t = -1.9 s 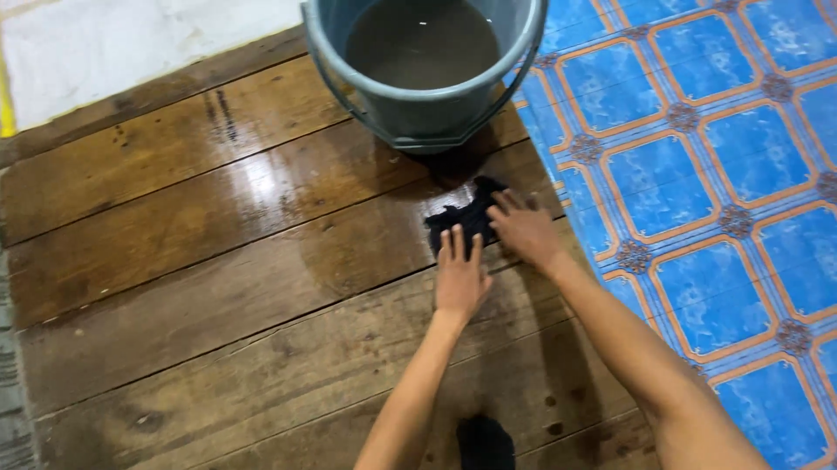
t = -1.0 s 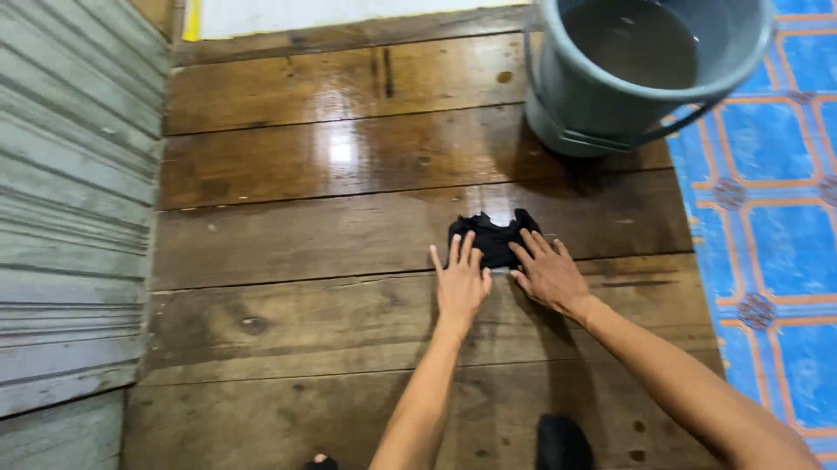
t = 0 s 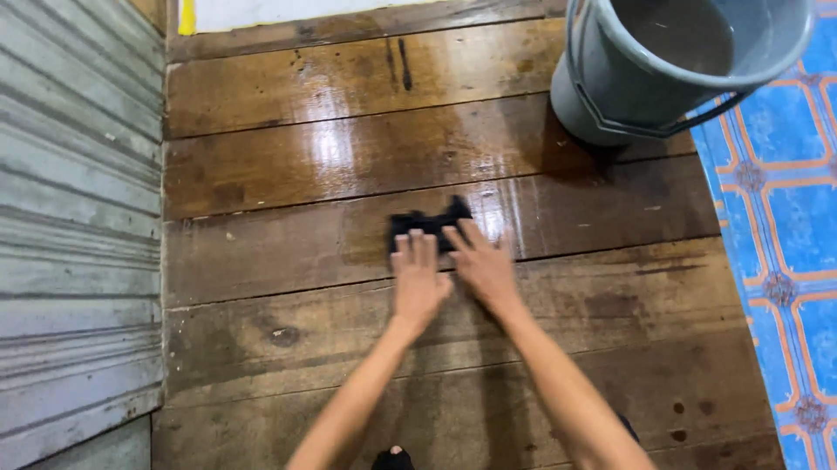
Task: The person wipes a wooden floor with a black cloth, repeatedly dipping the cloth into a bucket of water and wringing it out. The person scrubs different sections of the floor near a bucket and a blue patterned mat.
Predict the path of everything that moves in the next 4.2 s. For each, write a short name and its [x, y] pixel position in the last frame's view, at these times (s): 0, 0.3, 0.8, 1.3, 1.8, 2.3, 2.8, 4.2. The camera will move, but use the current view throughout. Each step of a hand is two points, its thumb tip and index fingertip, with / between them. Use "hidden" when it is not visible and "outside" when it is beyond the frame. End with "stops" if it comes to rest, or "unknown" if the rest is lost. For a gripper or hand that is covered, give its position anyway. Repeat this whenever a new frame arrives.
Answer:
black cloth: [430, 225] [497, 242] [313, 263] [188, 263] [195, 244] [423, 209] [368, 210] [411, 244]
left hand: [442, 281]/[429, 239] [501, 296]/[489, 254] [331, 314]/[302, 283] [202, 288]/[172, 274] [220, 278]/[188, 255] [428, 249]/[425, 227] [365, 226]/[350, 214] [422, 282]/[409, 261]
right hand: [452, 258]/[442, 232] [520, 273]/[514, 249] [333, 286]/[320, 265] [217, 287]/[197, 264] [234, 255]/[212, 237] [452, 228]/[443, 205] [394, 240]/[384, 220] [435, 259]/[434, 251]

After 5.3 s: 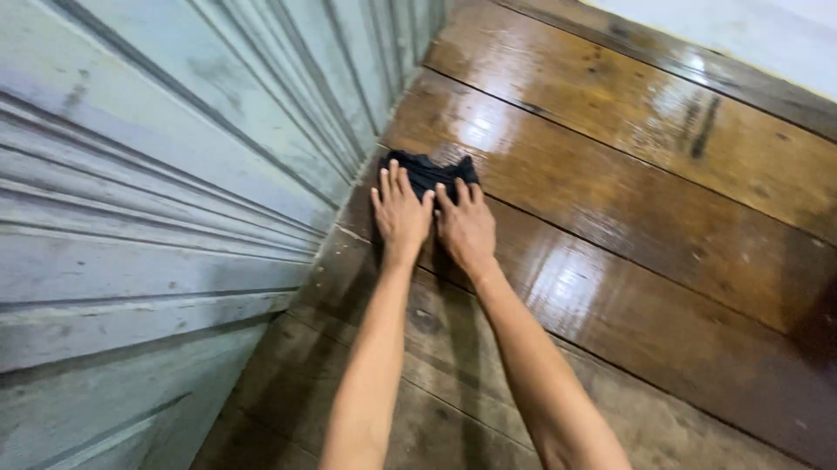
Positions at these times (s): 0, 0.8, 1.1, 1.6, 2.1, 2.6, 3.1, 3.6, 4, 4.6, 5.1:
black cloth: [429, 174] [433, 237] [571, 250] [808, 357] outside [811, 394] [511, 230] [422, 189] [466, 277] outside outside
left hand: [431, 195]/[403, 170] [437, 260]/[420, 233] [565, 283]/[560, 245] [749, 402]/[780, 361] outside [797, 418]/[785, 387] [504, 248]/[484, 223] [418, 200]/[393, 181] [470, 301]/[459, 279] outside outside
right hand: [438, 213]/[437, 188] [447, 279]/[445, 255] [580, 291]/[584, 268] [830, 390]/[829, 368] outside [824, 425]/[825, 421] [518, 273]/[525, 247] [435, 239]/[433, 209] [505, 309]/[486, 291] outside outside

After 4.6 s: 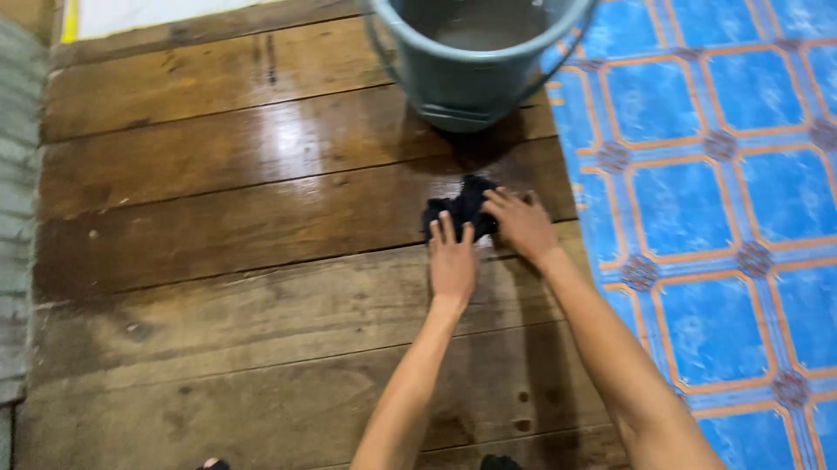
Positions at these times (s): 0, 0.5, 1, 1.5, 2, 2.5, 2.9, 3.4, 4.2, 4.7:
black cloth: [462, 210] [551, 180] [514, 157] [339, 192] [107, 222] [65, 264] [131, 250] [317, 164] [349, 109] [114, 151]
left hand: [471, 251]/[467, 225] [554, 213]/[548, 183] [502, 187]/[502, 166] [325, 232]/[327, 201] [104, 239]/[97, 235] [79, 281]/[53, 276] [145, 272]/[120, 251] [315, 201]/[306, 168] [339, 128]/[334, 106] [118, 170]/[101, 154]
right hand: [508, 224]/[484, 208] [571, 203]/[572, 175] [525, 177]/[530, 152] [351, 204]/[359, 180] [120, 247]/[126, 221] [87, 278]/[86, 258] [158, 259]/[156, 243] [343, 173]/[341, 158] [358, 127]/[368, 112] [132, 173]/[127, 150]

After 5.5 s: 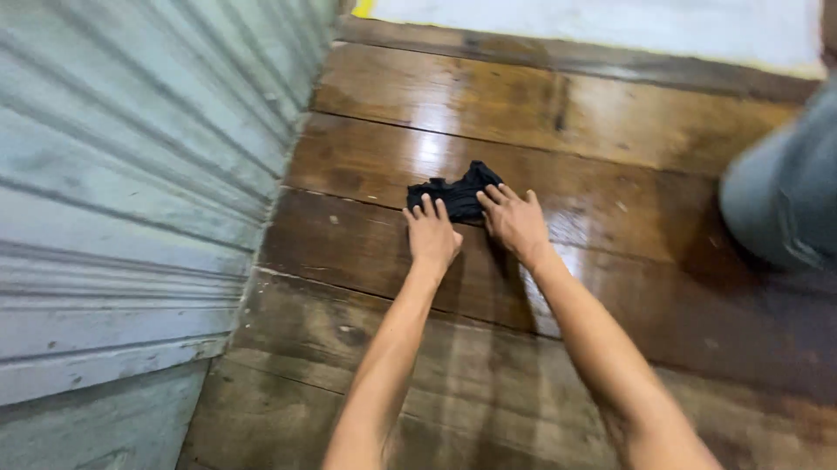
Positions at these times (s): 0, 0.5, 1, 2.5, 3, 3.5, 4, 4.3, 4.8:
black cloth: [455, 196] [613, 289] outside outside outside outside outside outside outside
left hand: [452, 232]/[437, 201] [569, 286]/[569, 281] outside [830, 169]/[816, 178] outside outside/[836, 194] outside outside outside
right hand: [485, 214]/[477, 196] [649, 311]/[642, 292] outside outside outside outside outside outside outside

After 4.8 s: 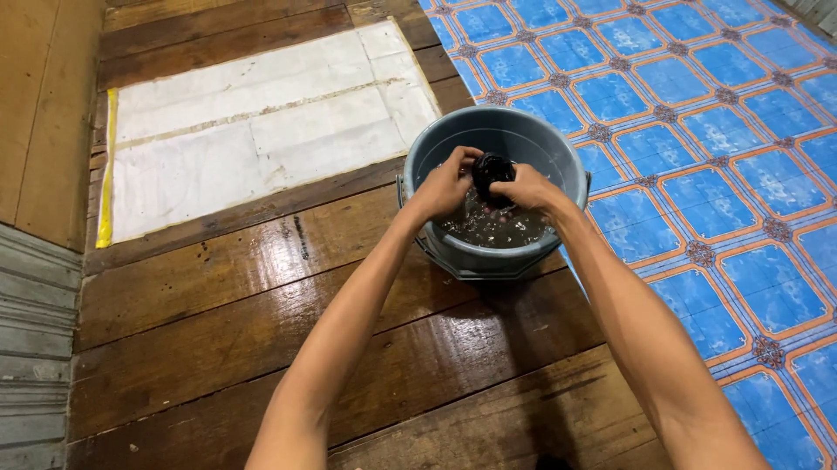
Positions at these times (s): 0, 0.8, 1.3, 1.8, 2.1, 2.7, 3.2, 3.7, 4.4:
black cloth: [492, 176] [478, 189] [488, 163] [491, 216] [489, 229] [506, 164] [502, 179] [489, 166] [504, 182]
left hand: [466, 181]/[480, 151] [459, 184]/[463, 180] [474, 185]/[478, 146] [473, 228]/[478, 215] [483, 246]/[481, 235] [483, 177]/[510, 135] [482, 171]/[484, 172] [488, 189]/[473, 177] [490, 168]/[500, 166]
right hand: [476, 196]/[485, 190] [483, 201]/[487, 203] [496, 174]/[499, 154] [506, 231]/[500, 215] [503, 240]/[506, 232] [498, 196]/[496, 166] [496, 191]/[499, 189] [508, 157]/[495, 154] [485, 211]/[503, 204]

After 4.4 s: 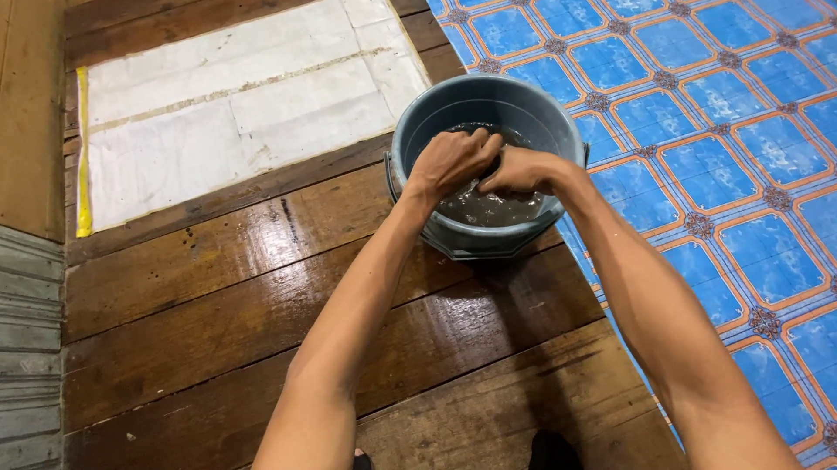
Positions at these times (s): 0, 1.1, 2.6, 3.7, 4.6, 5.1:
black cloth: [492, 164] [506, 143] [477, 153] [481, 119] [268, 185] [129, 343]
left hand: [477, 151]/[487, 147] [478, 145]/[511, 120] [471, 172]/[465, 169] [464, 102]/[459, 104] [236, 213]/[250, 189] [133, 373]/[122, 333]
right hand: [472, 196]/[491, 188] [489, 169]/[507, 157] [499, 142]/[479, 121] [470, 134]/[495, 109] [291, 140]/[284, 145] [125, 317]/[109, 299]

